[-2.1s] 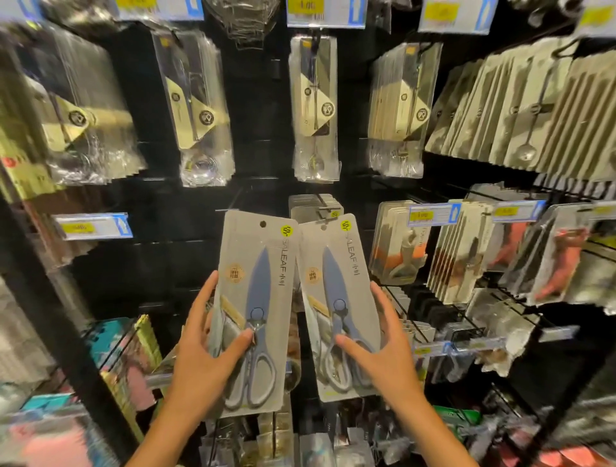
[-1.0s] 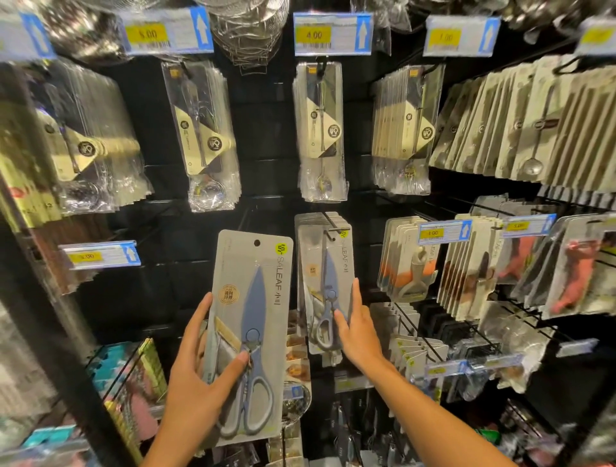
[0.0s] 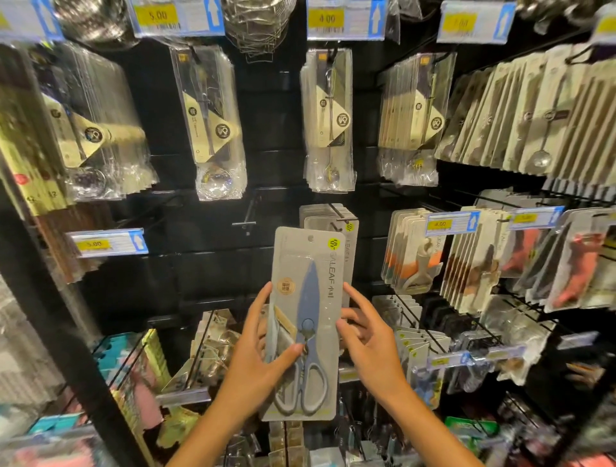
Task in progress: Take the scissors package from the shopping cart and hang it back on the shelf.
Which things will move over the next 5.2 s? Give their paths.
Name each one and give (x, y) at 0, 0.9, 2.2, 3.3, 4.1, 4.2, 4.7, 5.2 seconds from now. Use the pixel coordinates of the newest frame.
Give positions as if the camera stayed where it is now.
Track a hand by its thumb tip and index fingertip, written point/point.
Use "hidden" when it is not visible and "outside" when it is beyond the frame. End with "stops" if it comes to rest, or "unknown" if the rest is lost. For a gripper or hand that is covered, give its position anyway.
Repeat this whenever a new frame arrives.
blue-bladed kitchen shears package: (305, 324) (340, 308) (339, 268) hidden hidden hidden hidden hidden
left hand: (309, 346)/(274, 283) (324, 313)/(309, 269) (236, 447)/(234, 402) unknown
right hand: (342, 320)/(347, 285) (371, 301)/(370, 275) (302, 403)/(290, 380) outside outside outside outside outside

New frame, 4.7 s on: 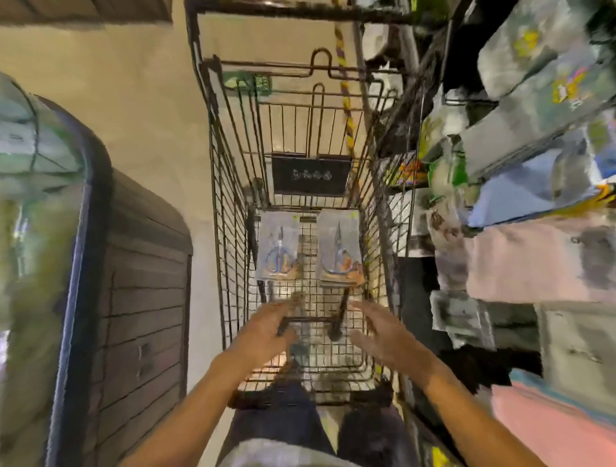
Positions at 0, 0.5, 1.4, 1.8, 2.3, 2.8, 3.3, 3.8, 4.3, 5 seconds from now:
blue-handled steel scissors package: (339, 247) (339, 247) (334, 264) (304, 272) (282, 265) (283, 267) (284, 273) (303, 367) outside outside
blue-handled steel scissors package: hidden hidden (332, 219) (332, 219) (336, 246) (334, 251) (331, 277) (406, 407) outside hidden
left hand: (294, 330)/(298, 301) (285, 291)/(291, 272) (298, 281)/(297, 261) (303, 276)/(286, 250) (282, 269)/(262, 239) (284, 266)/(262, 240) (283, 282)/(266, 250) (314, 413)/(279, 347) outside unknown
right hand: (349, 331)/(351, 302) (327, 270)/(343, 257) (323, 278)/(347, 254) (308, 289)/(324, 264) (330, 261)/(357, 245) (328, 271)/(354, 253) (328, 298)/(349, 275) (397, 430)/(443, 400) outside unknown

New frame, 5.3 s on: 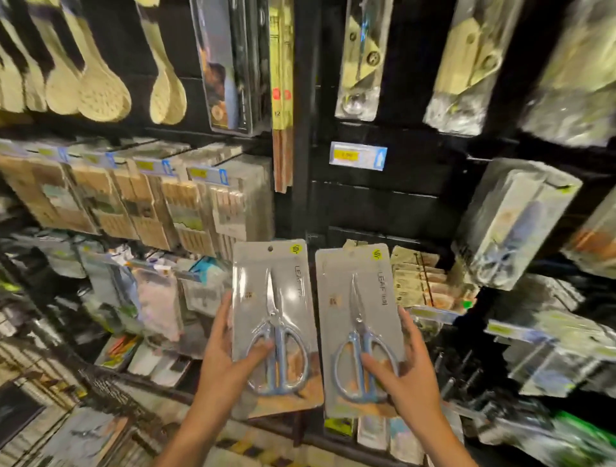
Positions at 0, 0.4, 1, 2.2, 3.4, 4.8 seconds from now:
blue-handled steel scissors package: (274, 325) (378, 297) (392, 254) (392, 218) (412, 192) (448, 234)
blue-handled steel scissors package: (358, 329) (468, 304) (485, 257) (462, 238) (437, 196) (471, 151)
left hand: (280, 342)/(240, 290) (375, 315)/(339, 259) (389, 273)/(360, 215) (388, 240)/(360, 184) (411, 212)/(385, 159) (432, 258)/(413, 206)
right hand: (366, 357)/(400, 307) (465, 330)/(505, 284) (481, 285)/(527, 243) (467, 259)/(494, 228) (433, 212)/(469, 191) (463, 251)/(477, 220)

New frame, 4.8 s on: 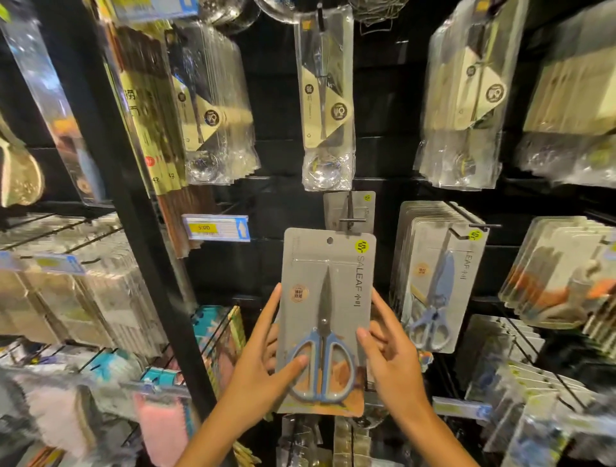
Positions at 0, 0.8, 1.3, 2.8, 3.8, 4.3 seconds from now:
blue-handled steel scissors package: (325, 321) (344, 312) (346, 283) (313, 259) hidden hidden
left hand: (311, 355)/(280, 287) (336, 342)/(304, 275) (334, 317)/(310, 261) outside/(168, 433) outside outside
right hand: (358, 332)/(368, 290) (376, 316)/(391, 276) (366, 297)/(386, 264) (207, 462)/(198, 430) outside outside

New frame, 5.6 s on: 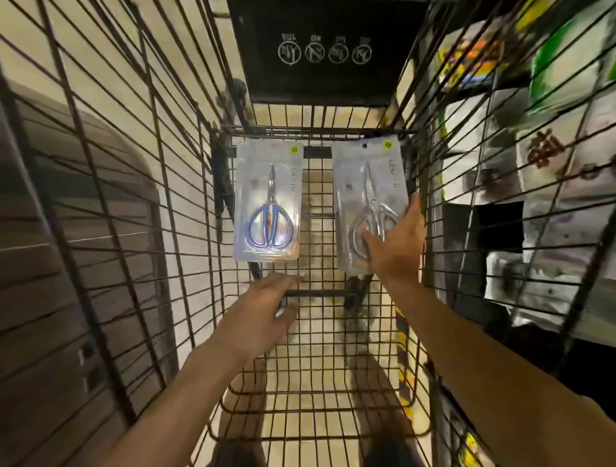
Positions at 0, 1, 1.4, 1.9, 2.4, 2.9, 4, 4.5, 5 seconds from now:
blue-handled steel scissors package: (372, 204) (334, 270) (285, 261) (277, 260) (265, 277) outside hidden hidden hidden
blue-handled steel scissors package: hidden (390, 194) (373, 204) (366, 207) (365, 230) hidden hidden hidden hidden
left hand: (295, 304)/(304, 278) (321, 283)/(297, 232) (273, 274)/(243, 224) (269, 273)/(233, 224) (253, 291)/(220, 242) unknown
right hand: (363, 229)/(415, 195) (368, 291)/(382, 256) (363, 225)/(400, 195) (360, 234)/(415, 189) (362, 252)/(394, 216) outside unknown

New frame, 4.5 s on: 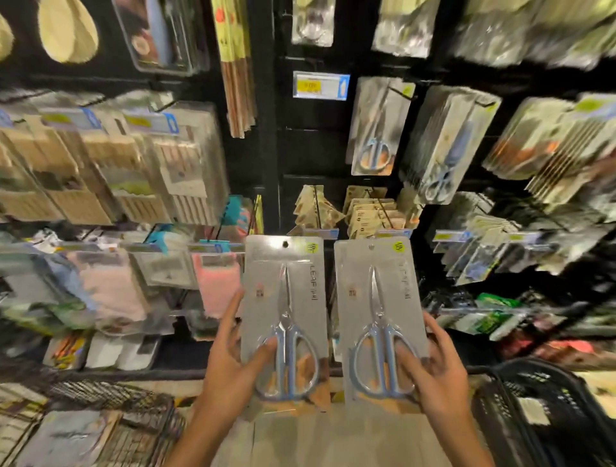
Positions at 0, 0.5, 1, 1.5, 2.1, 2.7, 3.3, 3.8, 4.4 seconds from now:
blue-handled steel scissors package: (286, 323) (313, 247) (368, 190) (366, 152) (369, 136) (371, 131) (371, 125) (368, 125) (385, 150)
blue-handled steel scissors package: (379, 323) (433, 234) (493, 160) (475, 117) (464, 105) (465, 99) (429, 98) (438, 82) (438, 82)
left hand: (278, 343)/(248, 291) (305, 264)/(270, 215) (361, 209)/(335, 159) (361, 171)/(330, 123) (367, 151)/(334, 108) (368, 149)/(340, 105) (367, 145)/(341, 99) (364, 146)/(339, 100) (380, 168)/(359, 126)
right hand: (397, 351)/(417, 316) (422, 266)/(444, 230) (448, 210)/(461, 180) (447, 173)/(464, 145) (433, 167)/(455, 139) (422, 171)/(443, 144) (393, 151)/(415, 129) (395, 162)/(399, 141) (408, 162)/(419, 127)

